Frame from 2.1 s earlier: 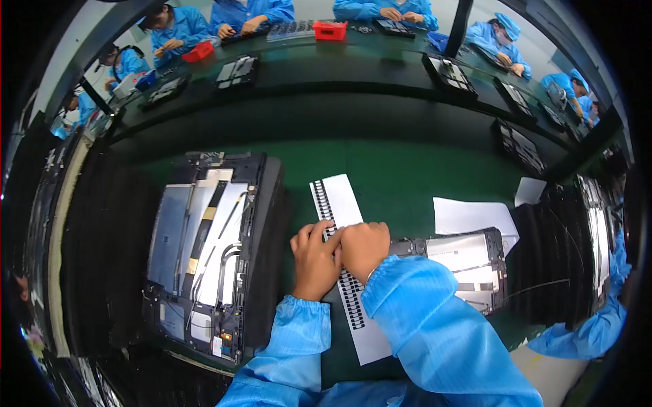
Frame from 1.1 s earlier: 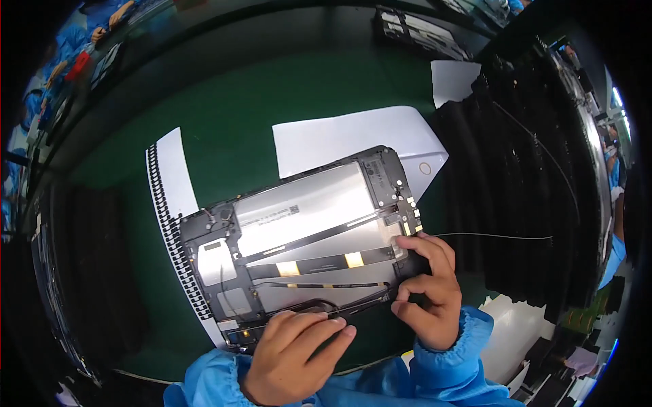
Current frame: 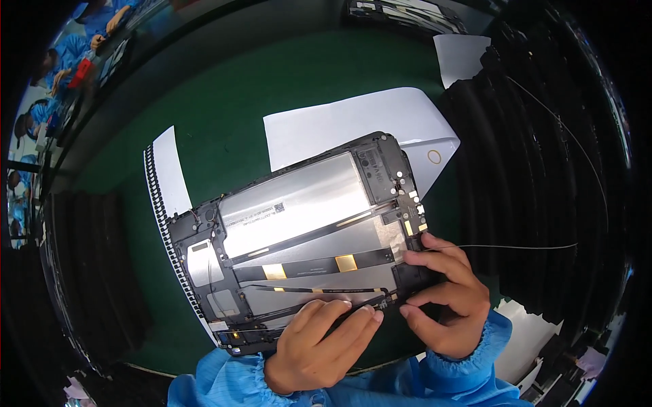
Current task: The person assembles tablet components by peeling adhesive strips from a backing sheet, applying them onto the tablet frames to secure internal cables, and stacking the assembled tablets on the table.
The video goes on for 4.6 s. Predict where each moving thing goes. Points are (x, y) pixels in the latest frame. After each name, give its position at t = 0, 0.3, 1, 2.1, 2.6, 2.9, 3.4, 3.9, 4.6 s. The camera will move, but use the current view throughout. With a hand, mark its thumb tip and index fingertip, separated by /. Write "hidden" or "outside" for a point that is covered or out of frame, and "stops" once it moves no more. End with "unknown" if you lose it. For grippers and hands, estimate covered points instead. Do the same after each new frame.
open tablet frame with silver battery: (301, 242) (302, 241) (287, 262) (66, 297) (69, 282) (53, 287) stops
open tablet frame with silver battery: (402, 10) (402, 10) (402, 10) (402, 10) (402, 10) (402, 10) (402, 10) (300, 30) (226, 57)
left hand: (358, 339)/(374, 317) (358, 335)/(377, 317) (356, 356)/(365, 333) (106, 375)/(93, 362) (99, 345)/(90, 351) (100, 329)/(71, 313) (147, 239)/(98, 183) (260, 79)/(234, 42) (200, 180)/(118, 118)
right hand: (406, 310)/(411, 306) (401, 308)/(402, 302) (403, 302)/(400, 295) (47, 190)/(51, 168) (54, 195)/(56, 181) (55, 194)/(61, 159) unknown

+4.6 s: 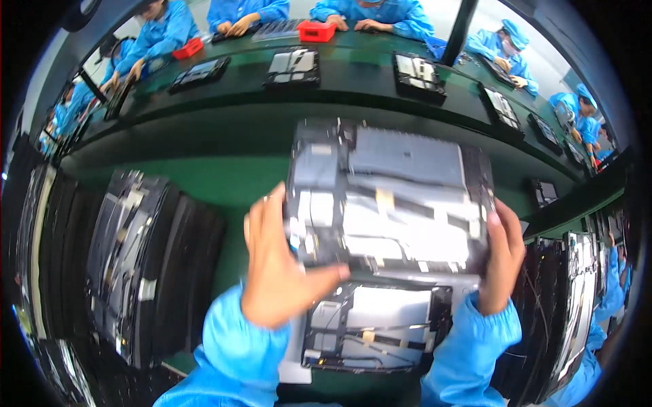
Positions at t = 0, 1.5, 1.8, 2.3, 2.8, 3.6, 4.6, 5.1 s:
open tablet frame with silver battery: (389, 201) (391, 321) (391, 321) (369, 327) (369, 330) (366, 330) (366, 337) (366, 337)
left hand: (332, 270)/(284, 187) (282, 301)/(275, 279) (271, 310)/(266, 288) (324, 384)/(331, 377) (325, 386)/(332, 379) (333, 391)/(349, 384) (276, 312)/(268, 289) (287, 302)/(271, 270)
right hand: (490, 214)/(493, 199) (279, 274)/(288, 269) (313, 320)/(319, 318) (366, 391)/(370, 389) (365, 389)/(370, 387) (369, 392)/(373, 386) (283, 310)/(281, 302) (266, 268)/(277, 266)

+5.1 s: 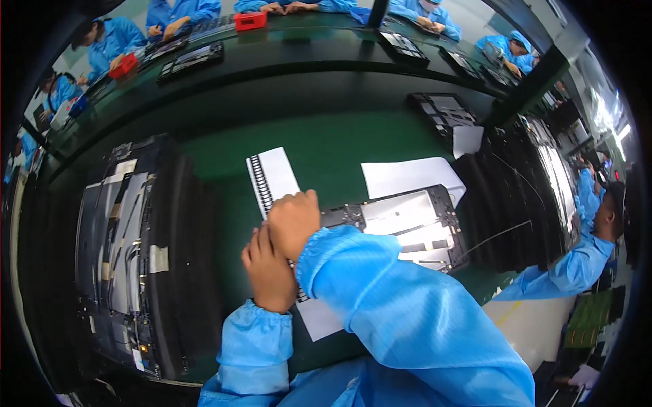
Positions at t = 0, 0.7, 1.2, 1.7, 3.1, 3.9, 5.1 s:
open tablet frame with silver battery: (392, 232) (394, 243) (394, 242) (393, 242) (397, 244) (389, 243) (114, 270)
left hand: (298, 253)/(275, 225) (402, 311)/(418, 293) (399, 315)/(414, 297) (422, 310)/(429, 292) (386, 332)/(400, 322) (340, 283)/(307, 258) (178, 355)/(129, 375)
right hand: (270, 224)/(280, 219) (459, 273)/(462, 271) (445, 283)/(447, 280) (446, 282)/(448, 278) (446, 282)/(450, 273) (443, 252)/(447, 236) (129, 151)/(134, 166)

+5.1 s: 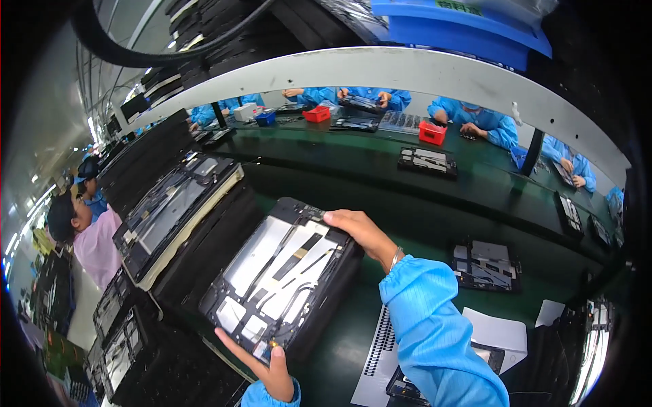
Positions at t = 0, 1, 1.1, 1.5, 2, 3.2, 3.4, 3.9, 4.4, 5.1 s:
open tablet frame with silver battery: (277, 277) (289, 267) stops
open tablet frame with silver battery: (484, 266) (462, 264) (467, 259) (461, 357) (456, 366) (445, 365) stops
left hand: (273, 346)/(216, 328) (441, 290)/(422, 248) (444, 287)/(426, 240) (421, 397)/(407, 339) (382, 338)/(387, 320) outside/(414, 403) outside/(412, 404) outside/(415, 405) outside/(422, 403) outside/(423, 403)
right hand: (324, 214)/(319, 222) (502, 265)/(506, 270) (512, 259)/(514, 266) (513, 369)/(517, 366) (388, 327)/(390, 327) outside outside outside outside outside/(435, 406)

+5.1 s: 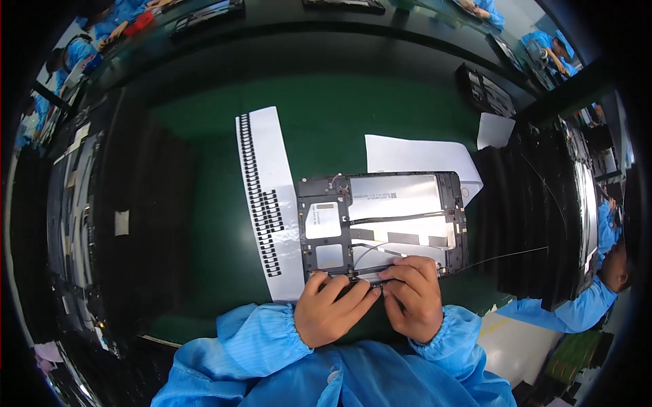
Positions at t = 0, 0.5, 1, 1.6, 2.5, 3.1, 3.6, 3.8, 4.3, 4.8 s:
open tablet frame with silver battery: (381, 227) (416, 214) (416, 214) (416, 214) (383, 220) (364, 233) (366, 233) stops
left hand: (357, 305)/(371, 290) (248, 226)/(249, 209) (286, 226)/(276, 194) (282, 212)/(274, 192) (319, 289)/(325, 269) (388, 304)/(406, 287) (393, 305)/(410, 287) (404, 303)/(419, 288) stops
right hand: (390, 294)/(390, 290) (544, 261)/(555, 239) (288, 198)/(293, 194) (261, 177)/(274, 171) (475, 284)/(476, 282) (440, 288)/(444, 287) (435, 288)/(440, 284) (436, 287)/(441, 284) (436, 289)/(440, 280) (434, 282)/(439, 280)

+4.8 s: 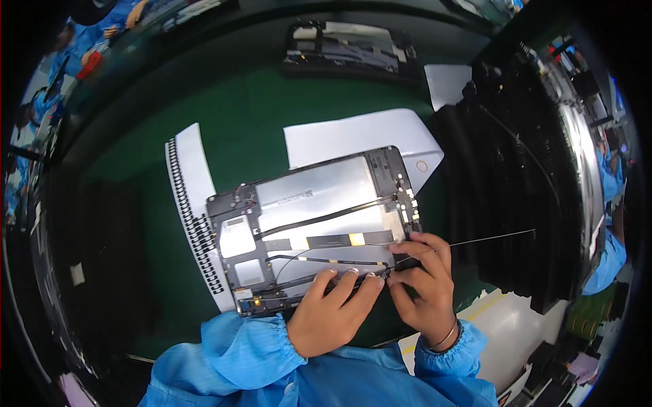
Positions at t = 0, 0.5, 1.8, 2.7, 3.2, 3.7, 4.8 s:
open tablet frame with silver battery: (314, 230) (322, 220) (65, 272) (113, 161) (107, 97) (54, 118) (54, 118)
open tablet frame with silver battery: (348, 48) (348, 48) (348, 48) (348, 48) (348, 48) (348, 48) (342, 229)
stack of tablets on black foam trays: (97, 265) (97, 265) (78, 282) (126, 173) (116, 123) (54, 130) (54, 130)
left hand: (358, 307)/(372, 287) (275, 280)/(230, 247) (99, 376)/(87, 355) (129, 252)/(132, 231) (98, 170)/(104, 160) (78, 171)/(58, 175) (300, 304)/(254, 263)
right hand: (395, 281)/(398, 280) (399, 247)/(418, 215) (56, 151)/(62, 174) (181, 94)/(176, 107) (193, 94)/(190, 97) (252, 9)/(253, 9) (431, 231)/(441, 215)

